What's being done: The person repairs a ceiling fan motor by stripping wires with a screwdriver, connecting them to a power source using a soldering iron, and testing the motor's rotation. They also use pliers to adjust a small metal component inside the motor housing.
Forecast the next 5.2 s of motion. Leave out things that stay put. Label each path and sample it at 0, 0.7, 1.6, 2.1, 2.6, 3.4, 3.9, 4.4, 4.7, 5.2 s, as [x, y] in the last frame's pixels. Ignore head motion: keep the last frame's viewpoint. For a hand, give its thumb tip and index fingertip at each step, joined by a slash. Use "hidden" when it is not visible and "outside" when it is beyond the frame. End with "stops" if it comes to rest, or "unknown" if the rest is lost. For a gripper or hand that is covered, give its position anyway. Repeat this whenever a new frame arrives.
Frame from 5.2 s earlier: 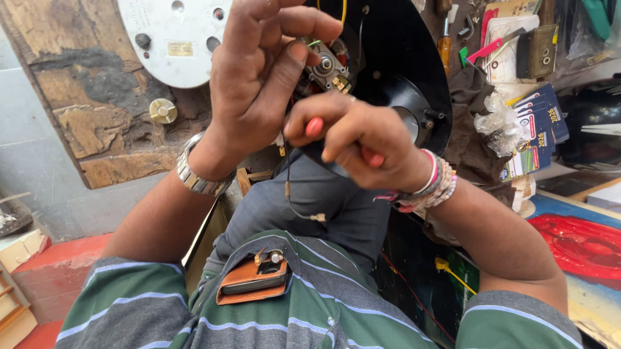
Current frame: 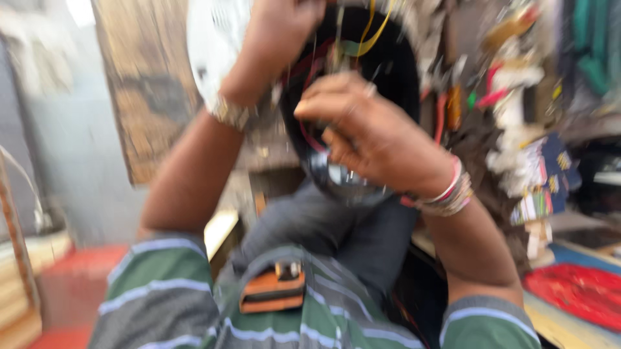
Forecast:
black motor housing with wires: [349, 97] [373, 106] [363, 100] [360, 100] [358, 101] [362, 92] stops
black-handled screwdriver: hidden [356, 103] [343, 103] [336, 104] [337, 100] [340, 104] [343, 82] [339, 100] hidden hidden
left hand: [315, 9]/outside [346, 9]/[357, 1] [333, 4]/outside [332, 6]/outside [331, 8]/outside [333, 1]/outside stops
right hand: [324, 140]/[306, 109] [333, 124]/[328, 69] [320, 123]/[322, 72] [316, 120]/[312, 64] [308, 126]/[314, 73] [315, 114]/[312, 62] [318, 111]/[315, 55] [318, 113]/[310, 76] [313, 116]/[303, 78] [316, 112]/[304, 61]

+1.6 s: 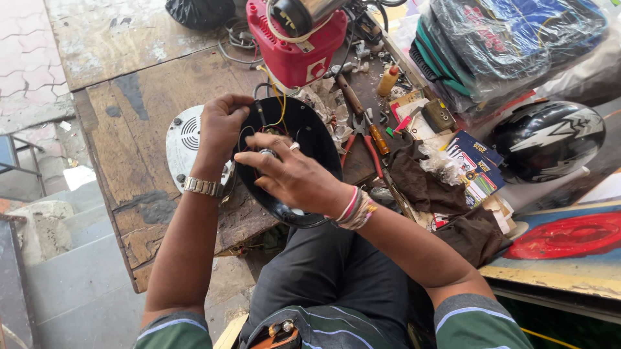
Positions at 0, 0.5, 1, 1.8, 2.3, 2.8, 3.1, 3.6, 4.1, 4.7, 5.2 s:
black-handled screwdriver: [265, 166] [261, 168] [258, 165] [254, 165] [262, 152] [255, 163] hidden hidden hidden [256, 161] [245, 164]
right hand: [257, 186]/[240, 151] [253, 184]/[232, 149] [248, 190]/[233, 153] [243, 178]/[223, 147] [254, 178]/[234, 143] [248, 178]/[227, 156] [247, 182]/[225, 158] [253, 179]/[228, 149] [250, 181]/[227, 145] [254, 180]/[228, 148] [251, 176]/[228, 152]

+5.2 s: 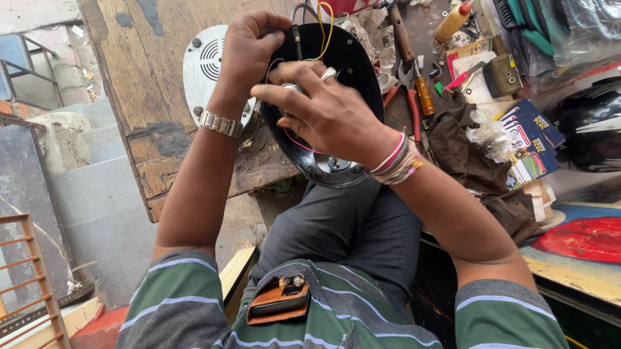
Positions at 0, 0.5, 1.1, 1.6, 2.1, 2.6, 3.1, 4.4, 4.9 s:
black motor housing with wires: [323, 103] [298, 125] [289, 124] [294, 118] [274, 112] [270, 108] [269, 108] [277, 107] [282, 108]
black-handled screwdriver: [277, 109] [263, 113] [257, 101] [262, 87] [266, 74] [252, 63] [251, 65] [234, 70] [247, 68]
left hand: [280, 35]/[288, 26] [315, 45]/[327, 41] [312, 48]/[323, 43] unknown
right hand: [282, 125]/[261, 92] [254, 124]/[225, 83] [253, 115]/[229, 80] [252, 104]/[233, 64] [258, 86]/[245, 49] [250, 76]/[234, 39] [249, 76]/[228, 42] [236, 87]/[203, 48] [235, 83]/[219, 43]

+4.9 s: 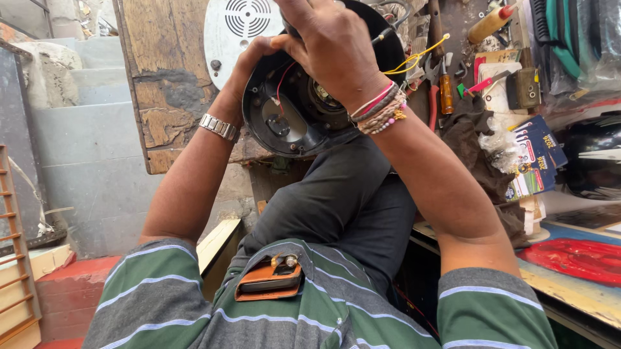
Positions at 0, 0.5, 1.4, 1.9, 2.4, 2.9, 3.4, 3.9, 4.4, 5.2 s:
black motor housing with wires: [321, 80] [371, 84] [389, 90] [391, 87] [386, 87] [384, 91] [390, 84] [387, 91] stops
black-handled screwdriver: [294, 28] [343, 50] [372, 52] [370, 53] [361, 50] [350, 65] [357, 41] [349, 26] hidden hidden
left hand: [267, 43]/[294, 51] [321, 61]/[340, 67] [362, 78]/[371, 54] [364, 79]/[367, 57] [364, 81]/[364, 66] [364, 78]/[360, 64] [330, 64]/[343, 53] [332, 69]/[353, 76] stops
right hand: [276, 42]/outside [338, 61]/[330, 15] [364, 68]/[368, 17] [365, 65]/[357, 27] [349, 44]/[353, 3] [335, 35]/[353, 7] [342, 64]/[349, 11] [338, 49]/[368, 27] [335, 40]/[348, 27] [332, 45]/[331, 27]

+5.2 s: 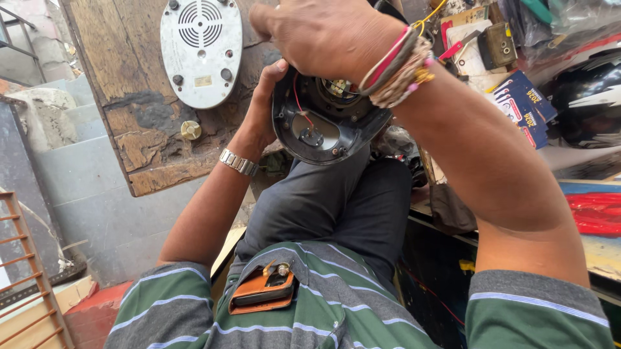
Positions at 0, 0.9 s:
left hand: [279, 63]/[308, 65] [282, 63]/[300, 47]
right hand: [271, 42]/[267, 24] [282, 38]/[291, 19]

